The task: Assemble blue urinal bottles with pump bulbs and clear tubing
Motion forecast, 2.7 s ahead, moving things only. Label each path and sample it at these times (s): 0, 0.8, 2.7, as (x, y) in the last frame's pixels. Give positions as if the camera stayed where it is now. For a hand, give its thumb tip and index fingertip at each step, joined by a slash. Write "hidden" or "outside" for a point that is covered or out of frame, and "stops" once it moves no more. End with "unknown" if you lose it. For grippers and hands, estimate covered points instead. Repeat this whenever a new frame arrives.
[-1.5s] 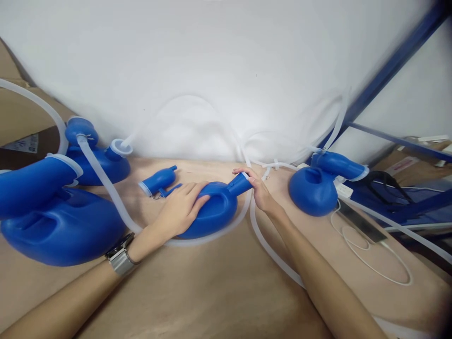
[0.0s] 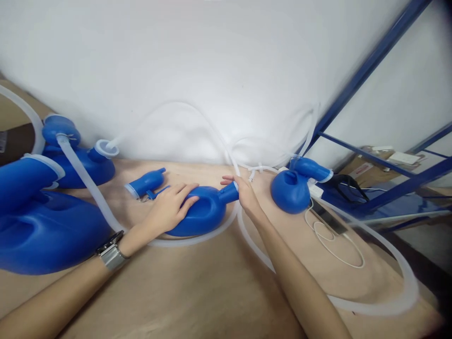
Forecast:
blue urinal bottle: (199, 211) (197, 203) (190, 206)
clear corrugated tube with cap: (237, 171) (258, 183) (224, 156)
left hand: (197, 195)/(198, 185) (193, 191)/(194, 180) (153, 205)/(170, 176)
right hand: (234, 171)/(220, 177) (255, 194)/(252, 187) (256, 176)/(253, 169)

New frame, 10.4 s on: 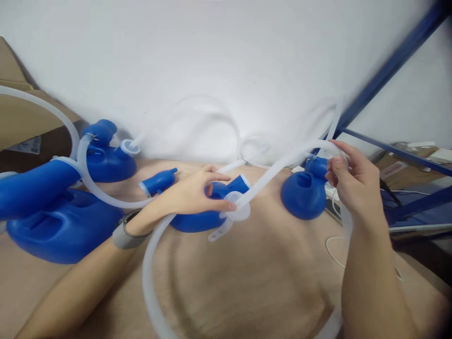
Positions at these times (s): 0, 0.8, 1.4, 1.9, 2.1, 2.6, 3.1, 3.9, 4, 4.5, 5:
clear corrugated tube with cap: (161, 325) (187, 286) (205, 310) (232, 308) (236, 305) (243, 294) (245, 283) (246, 284) (245, 284) (250, 286) (259, 285)
left hand: (237, 202)/(230, 182) (253, 177)/(258, 164) (264, 173)/(265, 165) (210, 213)/(206, 192) (211, 210)/(207, 192) (206, 203)/(203, 190) (209, 205)/(202, 194) stops
right hand: (328, 154)/(327, 142) (321, 158)/(339, 136) (269, 184)/(265, 165) (252, 197)/(248, 183) (247, 197)/(244, 180) (236, 203)/(246, 191) (238, 206)/(246, 198) (240, 203)/(243, 198) (240, 202)/(243, 199) (240, 191)/(250, 203) (248, 207)/(248, 184)

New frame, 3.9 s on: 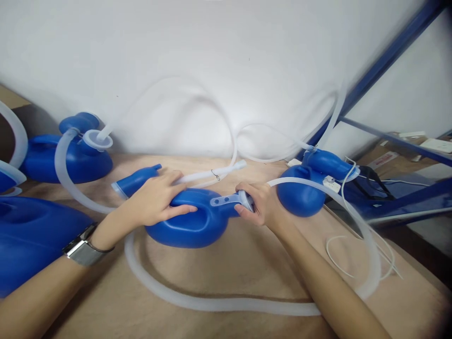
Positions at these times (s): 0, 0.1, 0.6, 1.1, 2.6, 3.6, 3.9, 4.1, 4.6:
clear corrugated tube with cap: (240, 305) (239, 305) (246, 307) (256, 309) (246, 311) (254, 297) stops
right hand: (233, 205)/(236, 198) (233, 203)/(237, 199) (232, 191)/(244, 204) (243, 212)/(242, 183) (221, 190)/(240, 196) (230, 201)/(222, 188) (225, 196)/(225, 199) (228, 195)/(225, 197) (231, 197)/(226, 202)

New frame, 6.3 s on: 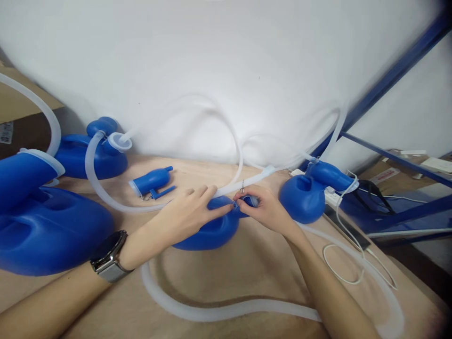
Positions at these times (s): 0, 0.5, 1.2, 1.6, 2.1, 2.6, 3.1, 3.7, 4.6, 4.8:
blue urinal bottle: (208, 225) (207, 226) (208, 225) (191, 232) stops
clear corrugated tube with cap: (260, 305) (259, 305) (259, 305) (258, 310) outside outside (41, 338) (39, 333) outside outside
blue bulb funnel with hook: (152, 182) (152, 182) (152, 182) (152, 182) (148, 183) (169, 173) (255, 147) (251, 162) (253, 181) (265, 186)
left hand: (202, 207)/(232, 204) (206, 209)/(231, 204) (206, 208)/(232, 203) (203, 199)/(214, 185) (129, 146)/(113, 105) (130, 128)/(137, 143) (177, 173)/(185, 171) (186, 178)/(193, 171) (184, 179)/(192, 179) (191, 188)/(189, 199)
right hand: (239, 200)/(234, 202) (239, 199)/(232, 200) (239, 198)/(233, 199) (240, 200)/(234, 204) (164, 188)/(155, 173) (170, 179)/(170, 164) (256, 153)/(271, 133) (258, 173)/(261, 140) (265, 211)/(283, 173) (336, 178)/(303, 175)

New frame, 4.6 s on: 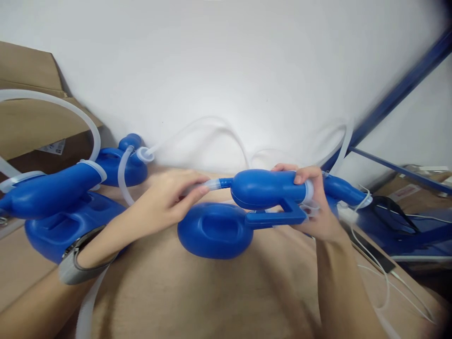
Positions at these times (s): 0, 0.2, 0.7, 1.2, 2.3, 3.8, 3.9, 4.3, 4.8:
clear corrugated tube with cap: (85, 318) (89, 318) (90, 316) (77, 317) (140, 232) outside outside outside outside
blue bulb funnel with hook: (268, 190) (280, 194) (285, 230) (280, 233) (268, 226) (275, 235) (275, 234) (274, 228) (294, 230)
left hand: (210, 187)/(213, 188) (215, 195)/(210, 205) (223, 208)/(200, 230) (222, 210)/(217, 237) (217, 222)/(209, 226) (226, 210)/(206, 244) (225, 210)/(206, 244) (217, 209)/(210, 238) (232, 212)/(222, 245)
right hand: (280, 218)/(295, 184) (339, 188)/(312, 186) (398, 272)/(321, 255) (325, 264)/(316, 258) (306, 216)/(291, 226) (301, 221)/(294, 226) (300, 220)/(293, 225) (299, 211)/(292, 207) (314, 207)/(309, 205)

